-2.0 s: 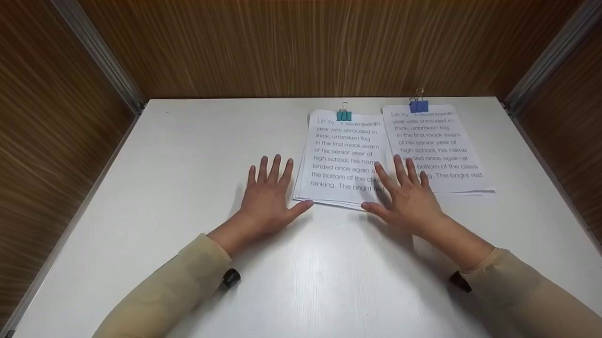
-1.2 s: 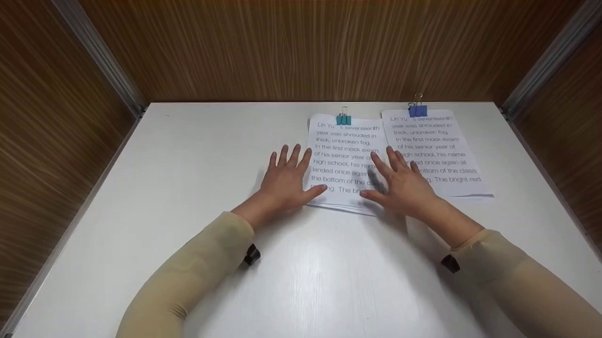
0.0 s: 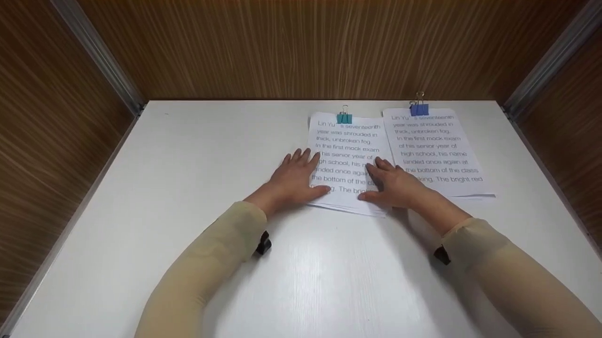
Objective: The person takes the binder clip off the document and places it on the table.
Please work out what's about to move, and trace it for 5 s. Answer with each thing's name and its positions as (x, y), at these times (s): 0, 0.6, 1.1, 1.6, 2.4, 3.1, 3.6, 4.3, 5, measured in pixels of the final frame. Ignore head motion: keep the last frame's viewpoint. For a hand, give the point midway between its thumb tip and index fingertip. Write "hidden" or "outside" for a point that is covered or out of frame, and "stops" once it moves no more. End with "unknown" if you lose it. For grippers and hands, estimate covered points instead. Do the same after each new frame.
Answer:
stack of printed white pages: (345, 161) (345, 161) (345, 164) (341, 171) (339, 183) (337, 198) (337, 208) (339, 218) hidden
teal binder clip: (345, 118) (345, 118) (340, 122) (337, 128) (333, 137) (332, 148) (332, 155) (332, 163) (332, 162)
left hand: (328, 168) (328, 172) (327, 178) (324, 186) (322, 200) (319, 216) (319, 227) (320, 236) unknown
right hand: (367, 178) (367, 179) (366, 182) (365, 190) (364, 204) (364, 220) (364, 231) (365, 242) (382, 175)

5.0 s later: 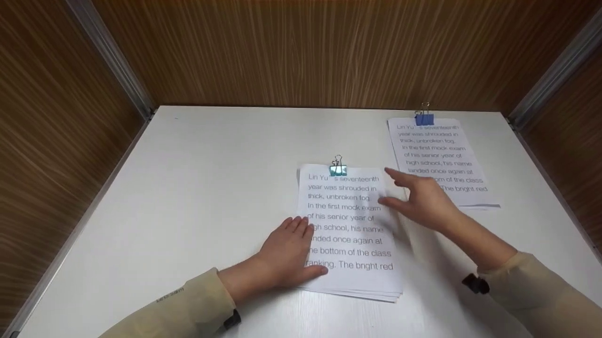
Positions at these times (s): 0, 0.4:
right hand: (388, 183) (383, 160)

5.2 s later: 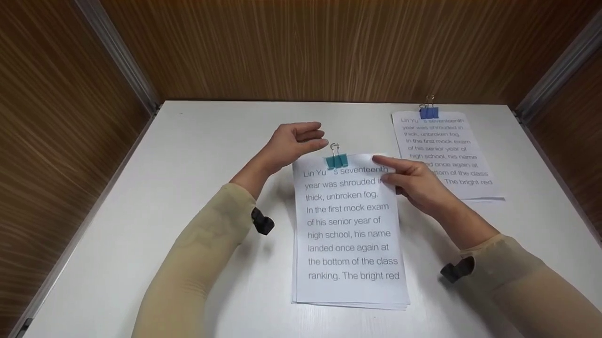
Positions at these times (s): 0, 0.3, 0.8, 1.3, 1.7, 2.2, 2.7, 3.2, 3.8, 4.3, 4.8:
stack of printed white pages: (348, 225) (348, 227) (347, 230) (347, 229) (346, 230) (350, 238) (353, 236) stops
teal binder clip: (337, 161) (335, 163) (334, 163) (334, 163) (334, 164) (327, 154) (290, 147) (249, 154) (225, 163) (221, 168) (221, 169)
left hand: (330, 131) (335, 135) (342, 147) (343, 147) (343, 148) (333, 138) (295, 132) (251, 140) (228, 148) (226, 152) (225, 151)

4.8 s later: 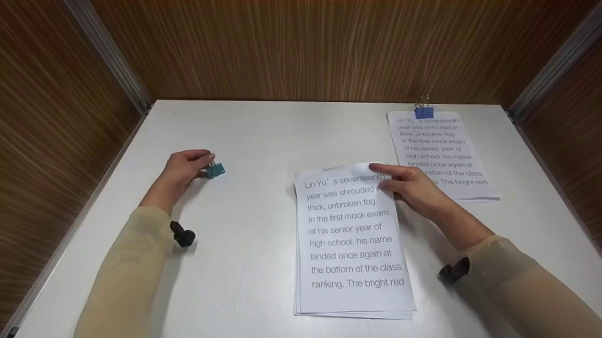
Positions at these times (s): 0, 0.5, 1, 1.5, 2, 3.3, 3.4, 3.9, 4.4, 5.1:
stack of printed white pages: (352, 235) (352, 234) (350, 228) (349, 222) (349, 220) (349, 225) (349, 225) (345, 220) (330, 206) (304, 197)
left hand: (219, 152) (219, 150) (226, 138) (265, 150) (301, 182) (325, 225) (325, 226) (322, 221) unknown
right hand: (379, 174) (379, 173) (379, 169) (379, 165) (377, 164) (385, 230) (386, 231) (382, 226) (366, 213) (341, 204)

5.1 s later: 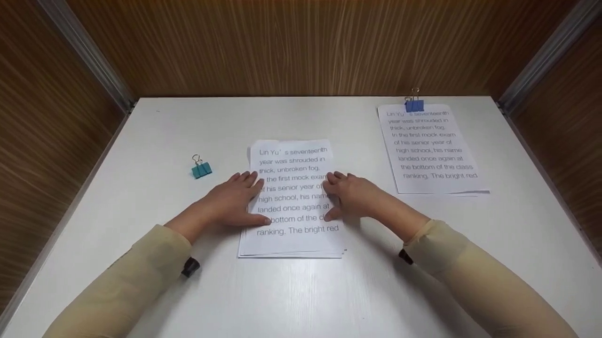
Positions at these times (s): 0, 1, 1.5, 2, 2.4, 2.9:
stack of printed white pages: (293, 195) (266, 193) (261, 194) stops
left hand: (273, 198) (247, 196) unknown
right hand: (330, 202) (303, 195) (298, 197) (298, 194) (310, 183) (402, 165)

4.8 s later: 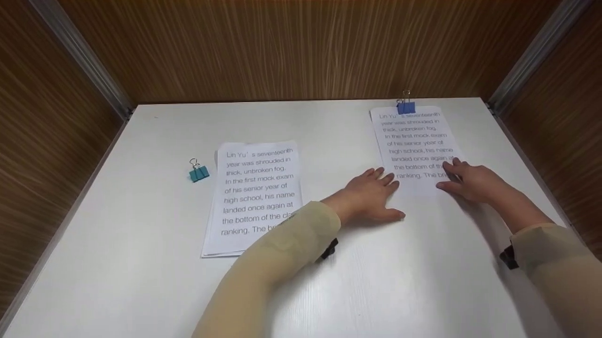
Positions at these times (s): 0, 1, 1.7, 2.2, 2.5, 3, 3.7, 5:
printed pages with blue binder clip: (420, 149) (407, 157) (383, 168) (371, 175) (365, 179) (358, 186) (358, 191) hidden
left hand: (406, 195) (384, 204) (362, 218) (351, 228) (344, 235) (336, 244) (332, 251) unknown
right hand: (445, 172) (429, 182) (409, 193) (397, 200) (391, 207) (385, 217) (384, 222) (393, 133)

